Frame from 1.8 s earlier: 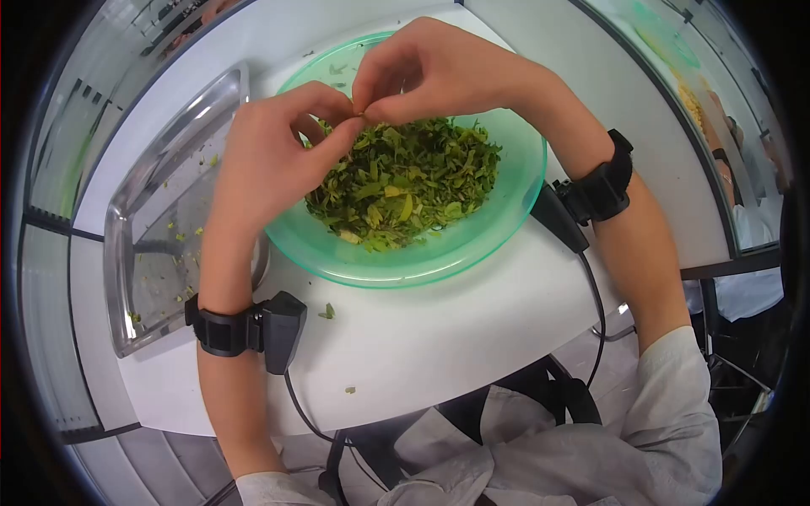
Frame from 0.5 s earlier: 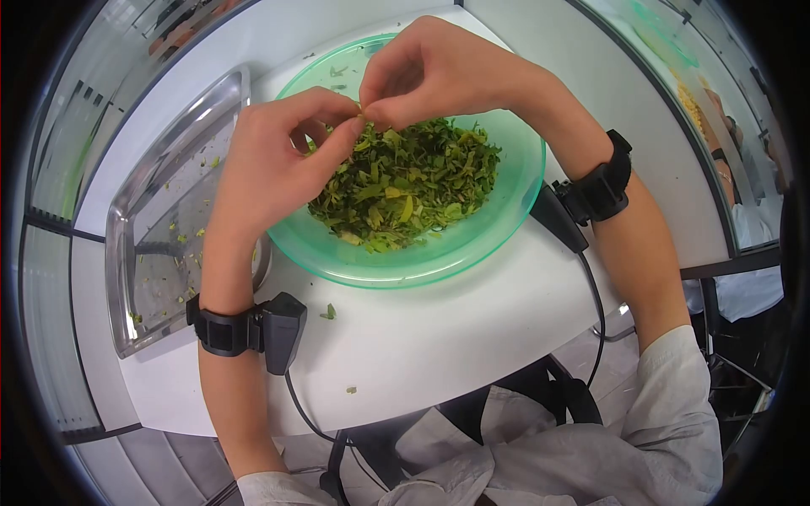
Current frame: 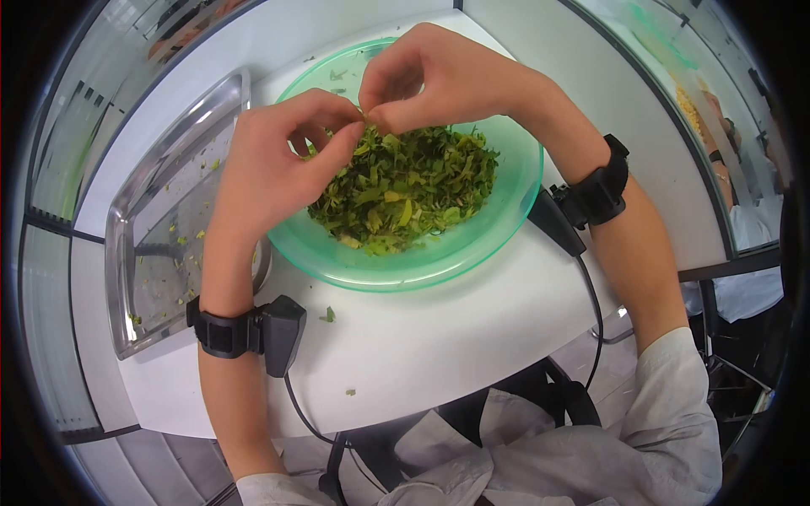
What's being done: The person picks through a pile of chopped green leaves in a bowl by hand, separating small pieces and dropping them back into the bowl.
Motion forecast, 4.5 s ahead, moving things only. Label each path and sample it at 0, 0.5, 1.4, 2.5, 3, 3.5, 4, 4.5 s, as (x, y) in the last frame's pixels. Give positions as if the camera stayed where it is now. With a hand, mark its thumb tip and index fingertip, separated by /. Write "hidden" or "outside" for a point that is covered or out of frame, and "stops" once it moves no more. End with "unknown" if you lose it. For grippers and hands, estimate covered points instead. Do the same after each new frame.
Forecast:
translucent green plastic bowl: (402, 166) (402, 166) (402, 166) (402, 166) (402, 166) (402, 166) (402, 166) (404, 201)
left hand: (350, 131)/(352, 119) (351, 132)/(353, 119) (343, 123)/(343, 116) (341, 115)/(340, 110) (340, 106)/(317, 156) (328, 102)/(338, 95) (366, 179)/(358, 143) (361, 241)/(359, 202)
right hand: (379, 126)/(378, 125) (378, 124)/(375, 124) (365, 121)/(369, 116) (371, 138)/(378, 118) (375, 127)/(385, 117) (383, 136)/(353, 94) (423, 185)/(394, 156) (429, 210)/(398, 189)

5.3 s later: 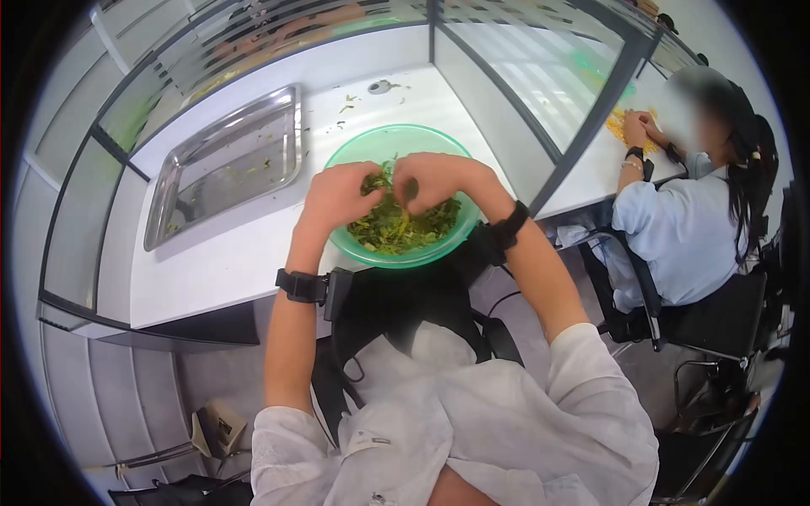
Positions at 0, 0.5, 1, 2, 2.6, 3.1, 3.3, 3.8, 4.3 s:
translucent green plastic bowl: (401, 196) (405, 205) (406, 213) stops
small yellow-green leaf piece: hidden hidden hidden hidden (398, 193) (393, 176) stops
left hand: (382, 191)/(376, 174) (377, 187)/(379, 173) (378, 188)/(378, 177) (357, 178)/(363, 171) (363, 177)/(368, 166) (381, 184)/(383, 171) (377, 185)/(379, 170) (384, 183)/(383, 172) (384, 185)/(388, 172)
right hand: (416, 206)/(406, 203) (418, 228)/(411, 215) (417, 231)/(412, 223) (417, 212)/(409, 208) (407, 193)/(407, 189) (407, 173)/(402, 166) (401, 174)/(397, 167) (401, 172)/(402, 166) (402, 176)/(404, 169)

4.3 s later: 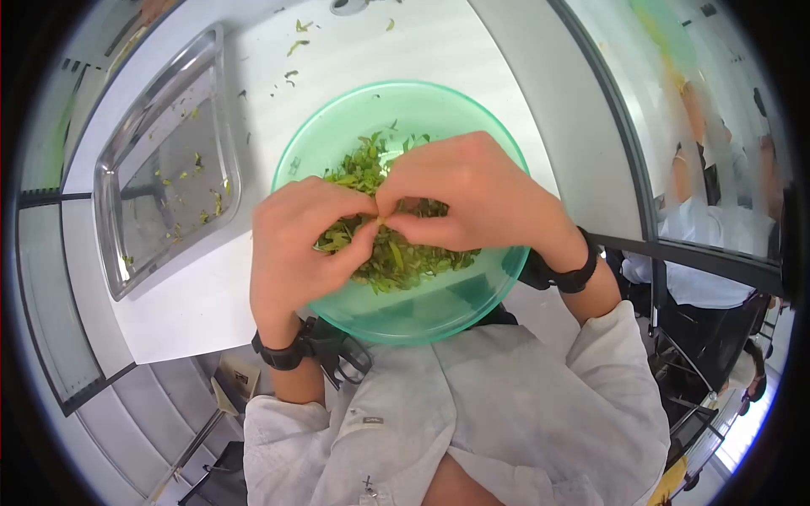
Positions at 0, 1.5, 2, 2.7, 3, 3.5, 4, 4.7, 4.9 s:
small yellow-green leaf piece: (380, 220) (363, 222) (374, 223) (377, 227) (372, 227) (358, 221) (363, 214) (368, 219) (369, 222)
left hand: (365, 225)/(368, 211) (347, 224)/(343, 216) (361, 225)/(357, 220) (361, 229)/(361, 223) (360, 229)/(357, 222) (347, 223)/(340, 217) (349, 219)/(345, 211) (352, 221)/(354, 213) (354, 228)/(353, 220)
right hand: (393, 219)/(396, 212) (393, 225)/(413, 210) (392, 219)/(392, 211) (394, 220)/(396, 215) (392, 219)/(394, 214) (390, 224)/(391, 222) (377, 214)/(386, 205) (385, 209)/(386, 206) (381, 218)/(379, 212)

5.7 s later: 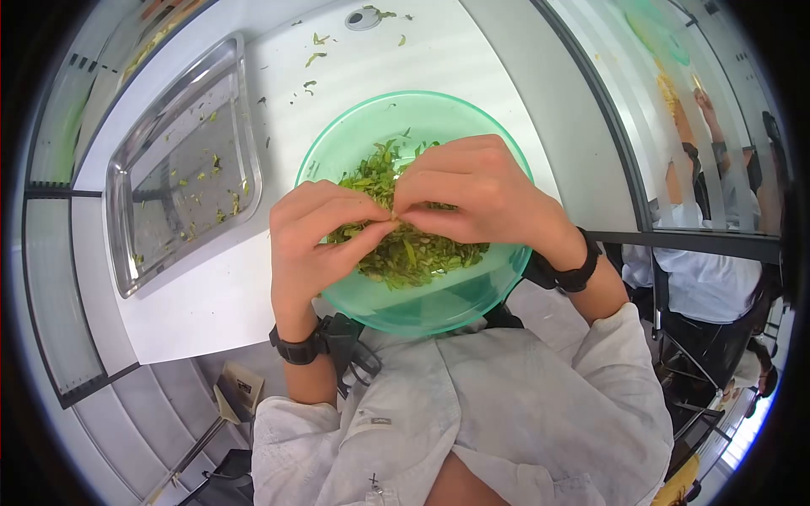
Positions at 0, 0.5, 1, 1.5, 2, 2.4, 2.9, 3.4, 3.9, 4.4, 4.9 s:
small yellow-green leaf piece: (395, 219) (395, 220) (392, 216) (394, 217) (392, 212) (392, 204) (394, 207) (392, 207) stops
left hand: (387, 222)/(379, 214) (386, 226)/(378, 215) (384, 221)/(379, 211) (382, 219)/(379, 210) (378, 219)/(379, 208) (378, 212)/(379, 204) (381, 211)/(378, 206) (376, 212)/(376, 206) stops

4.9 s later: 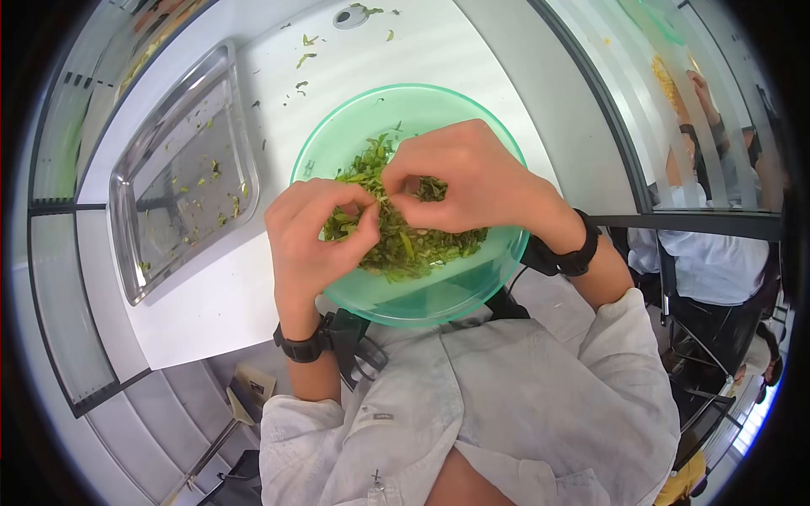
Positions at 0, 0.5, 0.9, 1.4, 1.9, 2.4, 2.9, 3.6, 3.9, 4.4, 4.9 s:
left hand: (366, 208)/(362, 202) (368, 203)/(365, 194) (370, 203)/(367, 197) (372, 207)/(368, 195) (370, 207)/(367, 199) (356, 205)/(357, 195) (350, 196)/(358, 188) (361, 195)/(358, 188) (364, 195)/(359, 185) (369, 199)/(365, 185) (365, 203)/(361, 194)
right hand: (407, 196)/(401, 190) (402, 197)/(396, 189) (401, 199)/(398, 192) (403, 200)/(405, 194) (402, 201)/(402, 192) (413, 177)/(396, 175) (400, 169)/(391, 161) (425, 176)/(407, 175) (414, 174)/(399, 164) (401, 182)/(385, 172) (396, 186)/(370, 180)

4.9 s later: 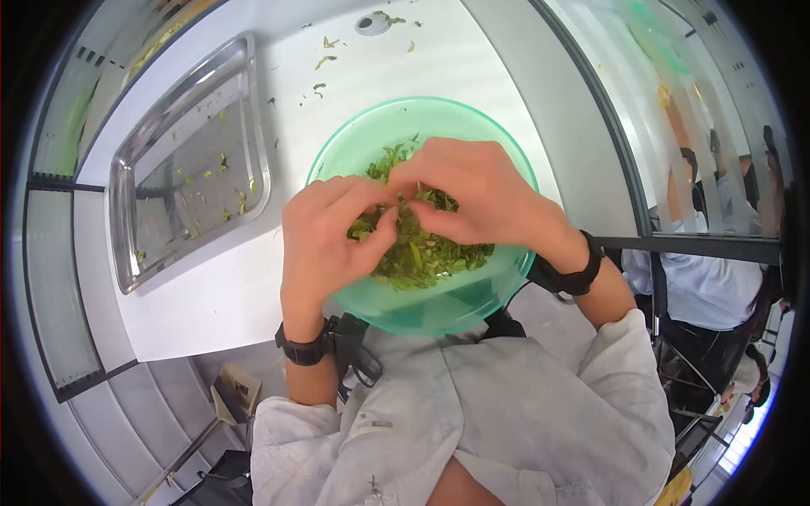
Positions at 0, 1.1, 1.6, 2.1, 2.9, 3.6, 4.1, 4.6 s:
small green leaf sprig: (399, 199) (399, 198) (396, 190) (398, 200) (403, 205) (414, 138) hidden hidden
left hand: (385, 211)/(383, 202) (383, 211)/(383, 203) (382, 203)/(377, 192) (379, 203)/(380, 192) (388, 216)/(386, 205) (387, 216)/(389, 209) (370, 201)/(386, 195) (391, 211)/(384, 202)
right hand: (418, 197)/(396, 188) (426, 187)/(409, 180) (411, 193)/(413, 182) (412, 199)/(413, 195) (419, 202)/(425, 197) (427, 143)/(433, 140) (450, 158)/(429, 160) (429, 227)/(427, 213)

